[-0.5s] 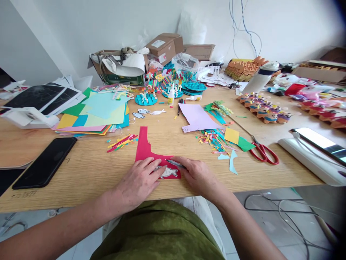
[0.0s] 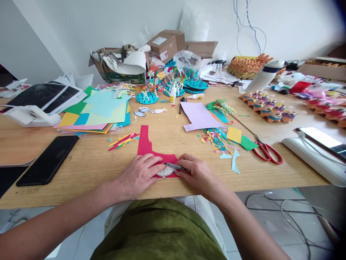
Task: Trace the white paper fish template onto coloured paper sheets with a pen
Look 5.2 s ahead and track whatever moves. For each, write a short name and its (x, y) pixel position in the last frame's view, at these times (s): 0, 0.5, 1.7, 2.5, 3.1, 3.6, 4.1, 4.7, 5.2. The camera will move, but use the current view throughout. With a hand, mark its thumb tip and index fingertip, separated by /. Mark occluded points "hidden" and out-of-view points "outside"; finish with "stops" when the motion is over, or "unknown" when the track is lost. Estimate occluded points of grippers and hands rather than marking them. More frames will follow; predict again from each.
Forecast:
clear pen with black ends: (176, 167) (176, 166) (188, 155) (182, 166) (181, 167) (180, 166) (196, 147) (175, 167) (174, 167)
right hand: (179, 170)/(173, 169) (178, 169)/(174, 170) (184, 162)/(183, 165) (182, 171)/(174, 168) (181, 170)/(174, 168) (181, 169)/(175, 168) (196, 154)/(188, 155) (175, 170)/(172, 173) (174, 169)/(171, 172)

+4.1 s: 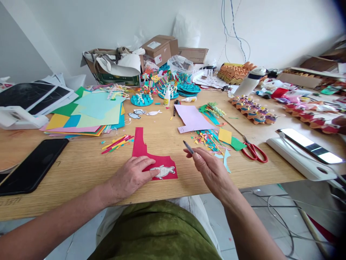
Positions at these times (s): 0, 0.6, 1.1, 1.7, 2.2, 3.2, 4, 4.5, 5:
white paper fish template: (163, 172) (162, 173) (162, 173) (160, 173) (164, 171) (162, 172) (154, 170) stops
clear pen with black ends: (190, 149) (170, 168) (169, 169) (168, 168) (183, 146) (184, 162) (173, 160) stops
left hand: (151, 174)/(158, 173) (151, 175)/(160, 172) (153, 175)/(161, 171) (151, 180)/(159, 179) (156, 181)/(162, 176) (154, 183)/(163, 176) (153, 185)/(161, 177) stops
right hand: (190, 155)/(183, 156) (170, 172)/(167, 175) (169, 170)/(166, 174) (169, 170)/(168, 175) (184, 157)/(177, 149) (167, 162)/(167, 162) (159, 166)/(157, 169) stops

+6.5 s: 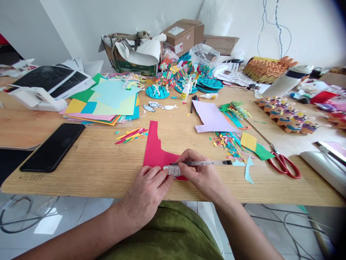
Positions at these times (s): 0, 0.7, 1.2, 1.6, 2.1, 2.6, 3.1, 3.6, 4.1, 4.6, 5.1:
clear pen with black ends: (201, 163) (190, 164) (196, 163) (202, 164) (201, 164) (201, 164) (205, 164) (210, 164) (201, 166) (204, 165) (207, 166)
right hand: (180, 164)/(180, 167) (172, 167)/(171, 170) (179, 165)/(178, 168) (182, 165)/(183, 168) (184, 166)/(183, 168) (185, 165)/(184, 168) (188, 164)/(188, 167) (189, 164)/(189, 166) (183, 167)/(183, 169) (187, 165)/(187, 167) (188, 165)/(189, 168)

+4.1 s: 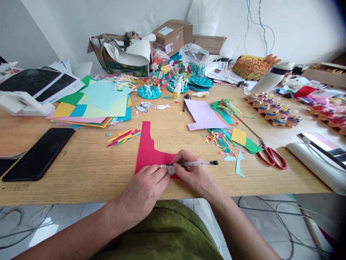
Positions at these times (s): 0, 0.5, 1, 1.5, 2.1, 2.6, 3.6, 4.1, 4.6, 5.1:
clear pen with black ends: (193, 163) (196, 162) (198, 163) (199, 170) (199, 169) (200, 171) (200, 171) (203, 170) (207, 170) (208, 168)
left hand: (164, 181)/(170, 177) (164, 182)/(170, 178) (164, 181)/(171, 178) (165, 181)/(173, 176) (164, 182)/(172, 177) (164, 181)/(172, 177) (163, 181)/(171, 177) (164, 181)/(172, 177) (164, 180)/(174, 174) (167, 180)/(176, 171)
right hand: (176, 165)/(175, 168) (179, 163)/(179, 165) (181, 163)/(181, 166) (180, 166)/(180, 170) (180, 165)/(180, 168) (180, 166)/(180, 170) (180, 167)/(179, 171) (182, 167)/(182, 171) (186, 167)/(186, 171) (186, 166)/(187, 170)

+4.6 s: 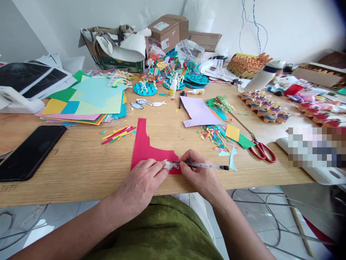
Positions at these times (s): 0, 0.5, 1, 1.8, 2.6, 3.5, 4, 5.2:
clear pen with black ends: (202, 165) (203, 163) (201, 164) (202, 163) (205, 163) (209, 171) stops
left hand: (160, 177)/(170, 170) (162, 176)/(172, 167) (164, 175)/(172, 168) (163, 175)/(172, 168) (163, 175)/(171, 168) (166, 174)/(176, 165) stops
right hand: (181, 162)/(181, 166) (182, 162)/(182, 165) (181, 162)/(181, 166) (182, 162)/(182, 165) (186, 162)/(185, 165) (188, 165)/(188, 169) stops

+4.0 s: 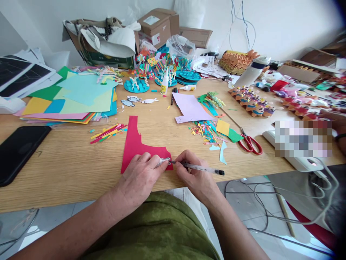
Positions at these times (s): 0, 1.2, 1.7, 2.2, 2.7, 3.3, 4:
clear pen with black ends: (198, 168) (199, 166) (198, 170) (201, 167) (199, 167) (198, 169) (201, 177)

